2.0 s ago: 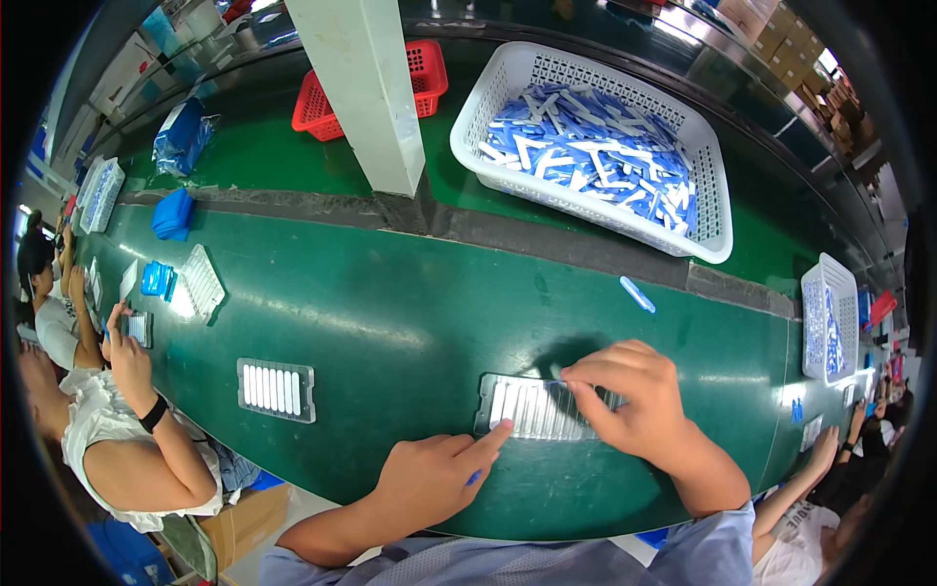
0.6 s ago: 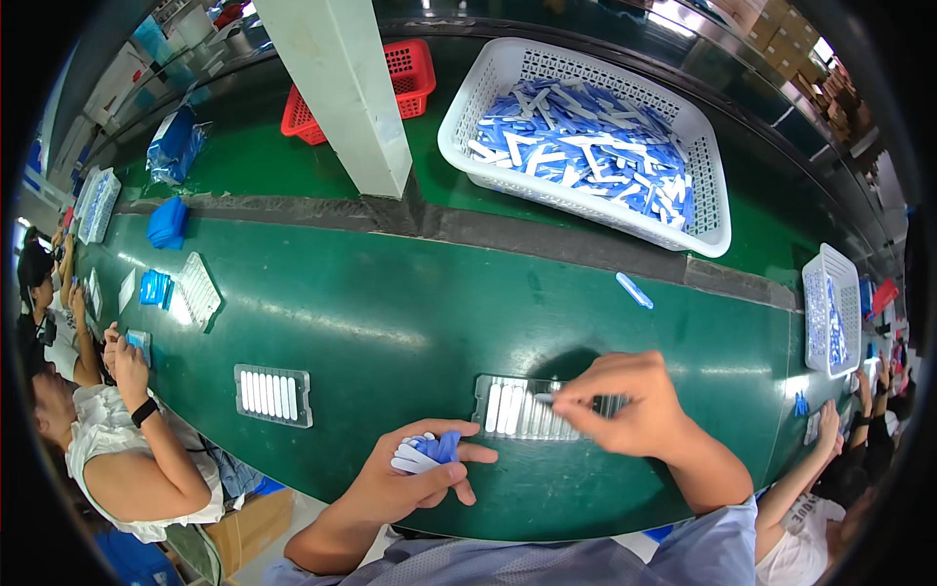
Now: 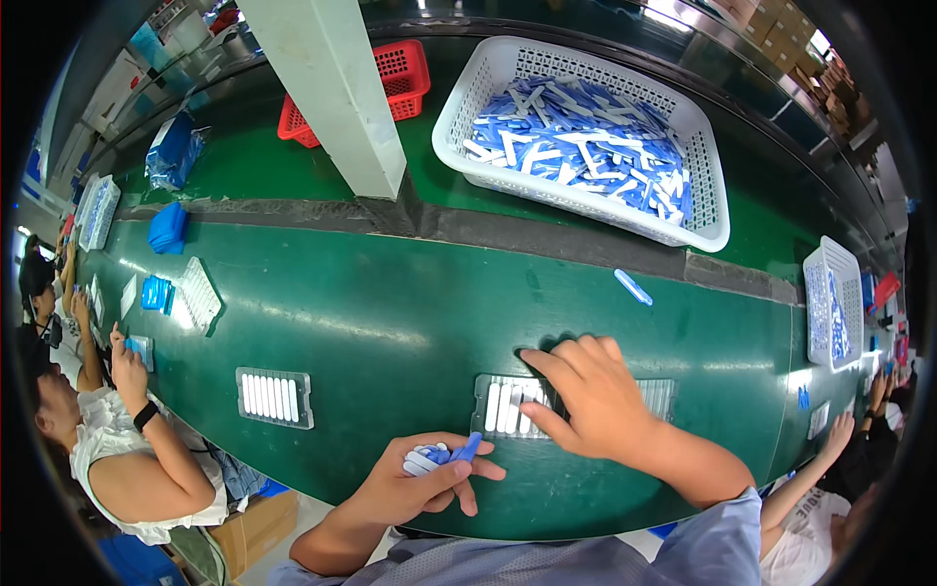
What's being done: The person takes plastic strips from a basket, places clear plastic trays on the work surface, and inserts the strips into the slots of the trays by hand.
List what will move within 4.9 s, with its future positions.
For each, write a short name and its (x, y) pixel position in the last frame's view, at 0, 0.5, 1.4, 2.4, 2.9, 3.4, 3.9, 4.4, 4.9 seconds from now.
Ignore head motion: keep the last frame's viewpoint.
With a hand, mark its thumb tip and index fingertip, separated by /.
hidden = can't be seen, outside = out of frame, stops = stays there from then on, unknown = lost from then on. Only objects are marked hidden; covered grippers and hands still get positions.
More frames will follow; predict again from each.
bunch of blue and white plastic strips: (436, 457) (428, 443) (433, 389) (464, 416) (454, 423) (467, 428) (483, 458) (482, 449) (467, 441)
blue and white plastic strip: (526, 412) (505, 406) stops
blue and white plastic strip: hidden (576, 380) (515, 407) stops
blue and white plastic strip: hidden hidden hidden (553, 429) (563, 398) (527, 409) stops
blue and white plastic strip: hidden hidden hidden hidden hidden hidden (514, 459) (536, 413) (538, 407)
left hand: (468, 464)/(489, 447) (458, 468)/(477, 426) (454, 400)/(481, 368) (491, 439)/(516, 409) (490, 441)/(510, 426) (486, 447)/(516, 428) (513, 473)/(530, 471) (508, 465)/(525, 468) (504, 453)/(525, 448)
right hand: (534, 408)/(531, 367) (600, 379)/(599, 377) (546, 419)/(539, 365) (546, 446)/(549, 421) (576, 415)/(588, 422) (555, 449)/(560, 421) (538, 459)/(532, 447) (558, 436)/(540, 422) (568, 411)/(562, 411)

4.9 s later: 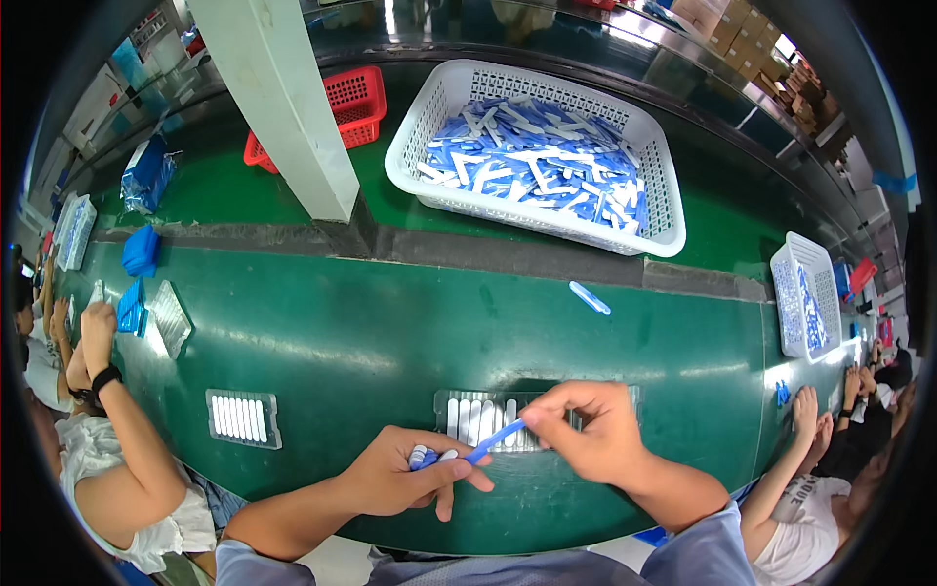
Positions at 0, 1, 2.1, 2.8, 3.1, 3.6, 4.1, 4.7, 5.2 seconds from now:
bunch of blue and white plastic strips: (430, 459) (437, 457) (459, 475) (478, 471) (432, 464) (474, 476) (467, 484) (488, 483) (500, 480)
blue and white plastic strip: hidden hidden hidden hidden hidden (534, 470) (597, 407) (565, 418) (567, 424)
left hand: (469, 468)/(491, 463) (462, 463)/(482, 446) (465, 484)/(495, 434) (470, 483)/(493, 434) (459, 481)/(475, 457) (509, 478)/(526, 464) (490, 494)/(512, 465) (509, 495)/(529, 461) (518, 492)/(538, 459)
right hand: (528, 423)/(523, 424) (540, 417)/(535, 394) (530, 460)/(519, 417) (530, 479)/(520, 421) (531, 471)/(528, 412) (550, 454)/(549, 452) (618, 393)/(614, 402) (590, 408)/(583, 404) (577, 413)/(562, 368)

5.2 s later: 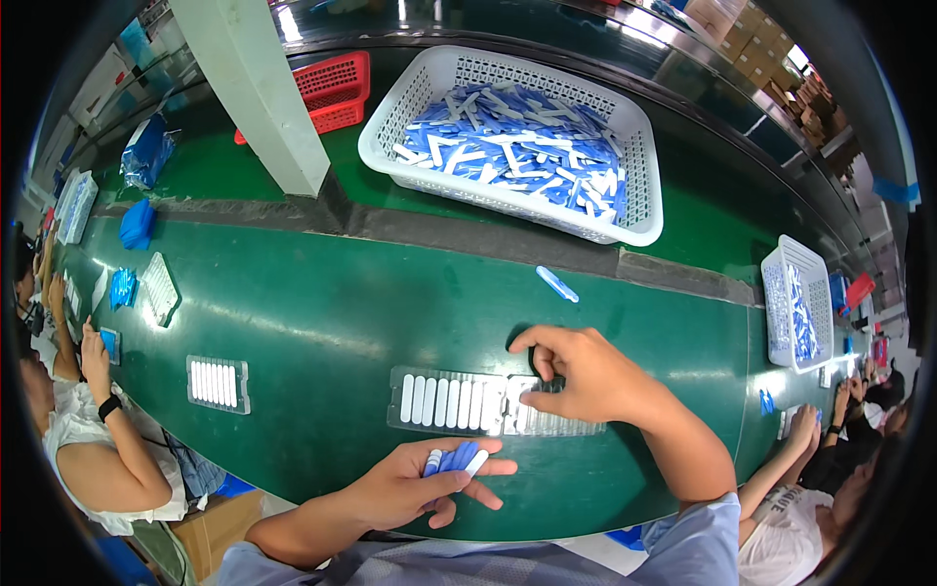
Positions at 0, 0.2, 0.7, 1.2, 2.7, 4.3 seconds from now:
bunch of blue and white plastic strips: (454, 461) (455, 457) (465, 460) (469, 464) (446, 449) (473, 475)
blue and white plastic strip: hidden hidden hidden (507, 468) (533, 409) (537, 410)
left hand: (469, 476)/(495, 444) (471, 470)/(495, 443) (484, 468)/(506, 460) (490, 477)/(506, 476) (468, 460)/(486, 441) (500, 481)/(526, 468)
right hand: (538, 401)/(524, 354) (533, 393)/(531, 349) (532, 453)/(533, 440) (520, 466)/(521, 460) (549, 450)/(546, 421) (562, 457)/(561, 445)

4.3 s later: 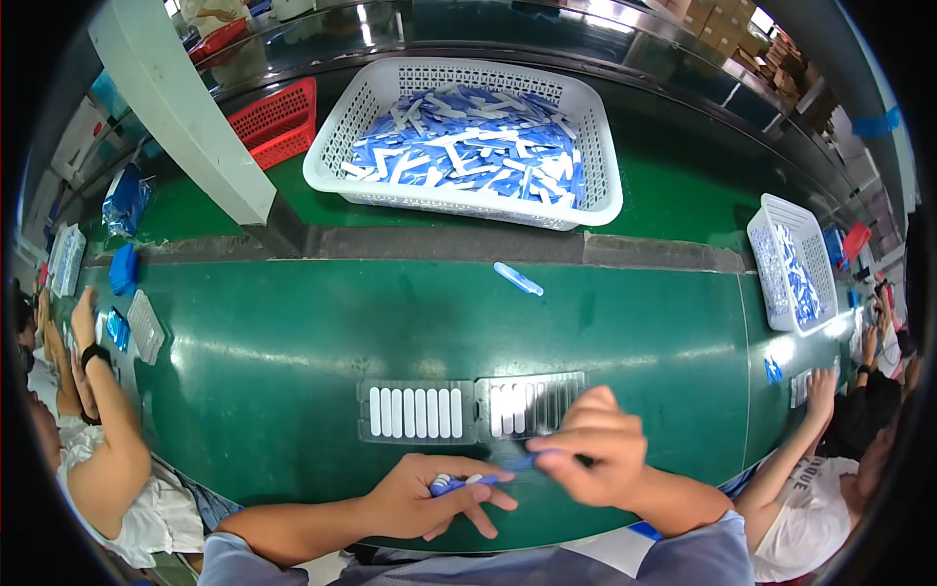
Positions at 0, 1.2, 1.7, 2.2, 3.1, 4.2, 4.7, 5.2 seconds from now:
bunch of blue and white plastic strips: (454, 483) (446, 471) (450, 481) (462, 483) (458, 465) (458, 468) (467, 484) (460, 473)
blue and white plastic strip: (523, 461) (530, 411) (520, 385) (520, 385) (554, 404) (551, 402) (541, 406) (541, 406)
blue and white plastic strip: hidden (491, 455) (502, 467) (533, 412) stops
blue and white plastic strip: hidden hidden hidden hidden hidden hidden (496, 471) (564, 406)
left hand: (482, 487)/(509, 472) (476, 476)/(497, 467) (490, 487)/(509, 478) (491, 490)/(513, 476) (483, 473)/(505, 444) (473, 492)/(508, 447) (489, 493)/(524, 466) (480, 488)/(512, 454)
right hand: (542, 458)/(538, 446) (541, 448)/(539, 412) (522, 468)/(522, 447) (550, 442)/(546, 420) (562, 398)/(563, 387) (569, 435)/(569, 416) (513, 465)/(517, 446) (577, 446)/(574, 423)

